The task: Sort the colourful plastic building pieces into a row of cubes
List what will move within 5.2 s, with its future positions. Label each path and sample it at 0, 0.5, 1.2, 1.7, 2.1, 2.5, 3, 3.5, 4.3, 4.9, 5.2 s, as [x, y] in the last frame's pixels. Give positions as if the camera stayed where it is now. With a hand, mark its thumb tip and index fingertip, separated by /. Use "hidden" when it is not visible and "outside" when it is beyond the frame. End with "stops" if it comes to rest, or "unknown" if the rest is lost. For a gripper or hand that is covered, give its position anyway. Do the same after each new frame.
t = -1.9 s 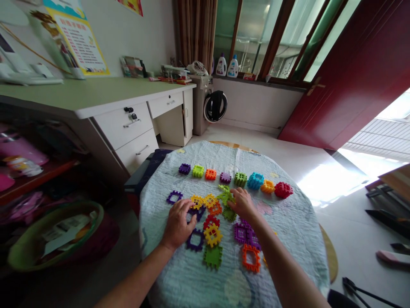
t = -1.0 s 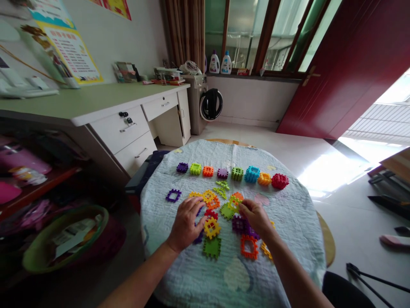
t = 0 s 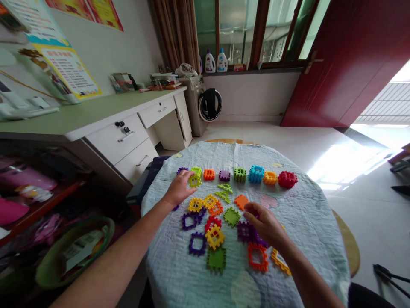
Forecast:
lime green square piece: [194, 180] [196, 172] stops
lime green triangle piece: [223, 197] [223, 197] [223, 197] [223, 197] [223, 197] [223, 197] [229, 198] [231, 203] [214, 191] [214, 190] [221, 187]
left hand: [195, 188]/[197, 175] [191, 177]/[198, 169] [192, 178]/[200, 164] [217, 191]/[225, 189] [219, 189]/[224, 187] [220, 191]/[224, 190] [225, 200]/[224, 197] [227, 199]/[229, 201] [207, 191]/[215, 187] [209, 191]/[213, 188] [217, 189]/[222, 185]
right hand: [245, 213]/[243, 211] [250, 210]/[249, 207] [253, 209]/[251, 207] [251, 213]/[248, 212] [252, 213]/[250, 213] stops

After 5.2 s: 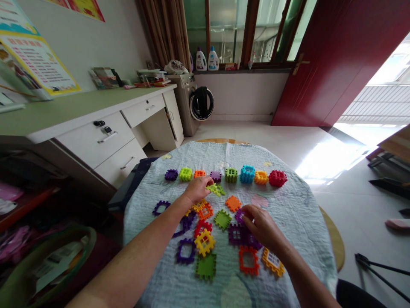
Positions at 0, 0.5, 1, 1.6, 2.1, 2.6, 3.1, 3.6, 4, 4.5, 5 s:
lime green triangle piece: [218, 191] [219, 190] [218, 191] [218, 192] [186, 173] stops
lime green triangle piece: [211, 188] [217, 189] [216, 189] [217, 190] [185, 172] stops
yellow square piece: [184, 208] [184, 208] [184, 208] [184, 208] [184, 208] [184, 208] [184, 208] [184, 208] [187, 206] [196, 211] [196, 211]
dark violet square frame: [161, 208] [161, 208] [161, 208] [161, 208] [161, 208] [161, 208] [161, 208] [161, 208] [161, 208] [163, 207] [178, 214]
left hand: [207, 191]/[212, 186] [213, 191]/[215, 187] [210, 191]/[212, 189] [208, 194]/[213, 192] [178, 177]/[182, 174] [178, 175]/[181, 172] [180, 175]/[180, 172] [185, 203]/[187, 197] [190, 211]/[193, 202] [164, 198]/[167, 194] [168, 198]/[173, 193]
right hand: [244, 216]/[241, 216] [246, 216]/[242, 215] [245, 217]/[242, 216] [245, 217]/[243, 216] [243, 217]/[241, 217] [245, 218]/[242, 217] [245, 218]/[242, 217] [244, 217]/[242, 217] [245, 218]/[242, 217] [241, 216]/[239, 216] [207, 219]/[203, 208]

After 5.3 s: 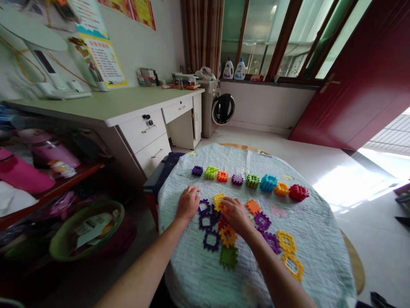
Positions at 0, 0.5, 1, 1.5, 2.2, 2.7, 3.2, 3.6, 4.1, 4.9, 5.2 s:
yellow square piece: [220, 204] [238, 199] [242, 202] [238, 201] [241, 200] [240, 201] [244, 202] [287, 187] [282, 185] [285, 186] [285, 186]
yellow square piece: [220, 198] [220, 198] [219, 200] [238, 198] [241, 197] [240, 200] [244, 200] [287, 185] [282, 183] [285, 185] [285, 185]
right hand: [223, 211]/[219, 204] [240, 196]/[239, 193] [216, 200]/[222, 196] [242, 196]/[239, 195] [241, 203]/[240, 190] [240, 206]/[237, 195] [244, 208]/[243, 198] [289, 192]/[287, 182] [284, 191]/[279, 181] [286, 237]/[284, 229] [287, 242]/[283, 233]

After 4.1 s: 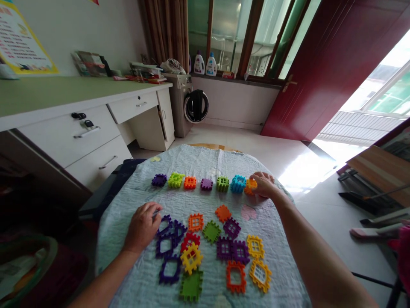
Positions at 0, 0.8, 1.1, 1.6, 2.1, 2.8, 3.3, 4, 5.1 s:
yellow square window piece: [256, 247] [256, 247] [255, 243] [254, 241] [250, 229] [250, 230] [250, 230] [252, 232] [249, 226]
yellow round-window piece: [260, 275] [260, 275] [260, 275] [260, 275] [260, 275] [259, 281] [251, 250] [255, 233] [249, 225]
right hand: [253, 190]/[249, 180] [255, 241]/[253, 232] [255, 247]/[252, 237] [257, 236]/[257, 234] [249, 235]/[249, 232] [258, 271]/[260, 263] [252, 252]/[254, 249] [254, 239]/[251, 226] [250, 231]/[250, 221]

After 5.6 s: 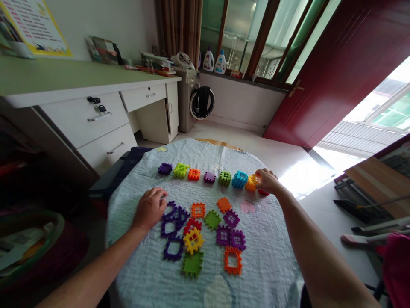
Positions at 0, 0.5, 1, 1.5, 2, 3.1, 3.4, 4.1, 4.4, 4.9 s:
purple square lattice piece: [223, 235] [223, 235] [223, 235] [223, 235] [219, 226] [217, 217] [217, 215] [207, 217] [209, 219] [209, 213]
purple square window piece: [237, 240] [237, 240] [237, 240] [239, 237] [231, 223] [246, 211] [242, 222] [235, 226] [236, 226] [222, 227]
orange square frame: [233, 260] [233, 260] [233, 260] [233, 260] [224, 236] [221, 225] [216, 228] [218, 235] stops
left hand: [164, 199]/[167, 197] [164, 199]/[167, 197] [165, 198]/[167, 197] [187, 215]/[191, 210] [222, 229]/[220, 233] [225, 226]/[224, 221] [215, 221]/[220, 217] [200, 226]/[209, 213] [206, 229]/[214, 215] [207, 224]/[214, 207]
right hand: [257, 185]/[255, 176] [255, 185]/[252, 174] [244, 235]/[240, 224] [238, 238]/[241, 232] [234, 225]/[235, 223] [249, 210]/[250, 208] [243, 215]/[244, 214] [242, 220]/[241, 219] [236, 235]/[232, 219] [223, 226]/[223, 212]

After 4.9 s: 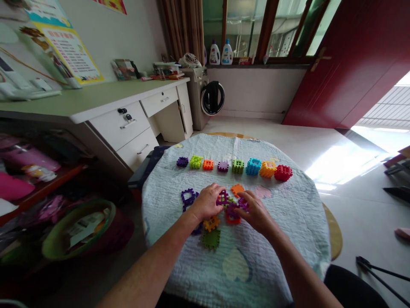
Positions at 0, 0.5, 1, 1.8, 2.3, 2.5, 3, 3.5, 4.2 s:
purple square lattice piece: [222, 198] [236, 209] [233, 207] [236, 208] [229, 175] [223, 162] stops
purple square window piece: [235, 209] [237, 213] [233, 210] [235, 211] [229, 177] [223, 164] stops
left hand: [221, 206]/[226, 191] [234, 219]/[241, 203] [194, 188]/[195, 181] [185, 185]/[186, 183] stops
right hand: [236, 208]/[235, 196] [251, 200]/[250, 196] [229, 218]/[229, 202] [233, 216]/[233, 202] [225, 182]/[227, 172] [220, 168]/[223, 161] [219, 169]/[223, 160] [244, 197]/[243, 189] [250, 203]/[250, 199]

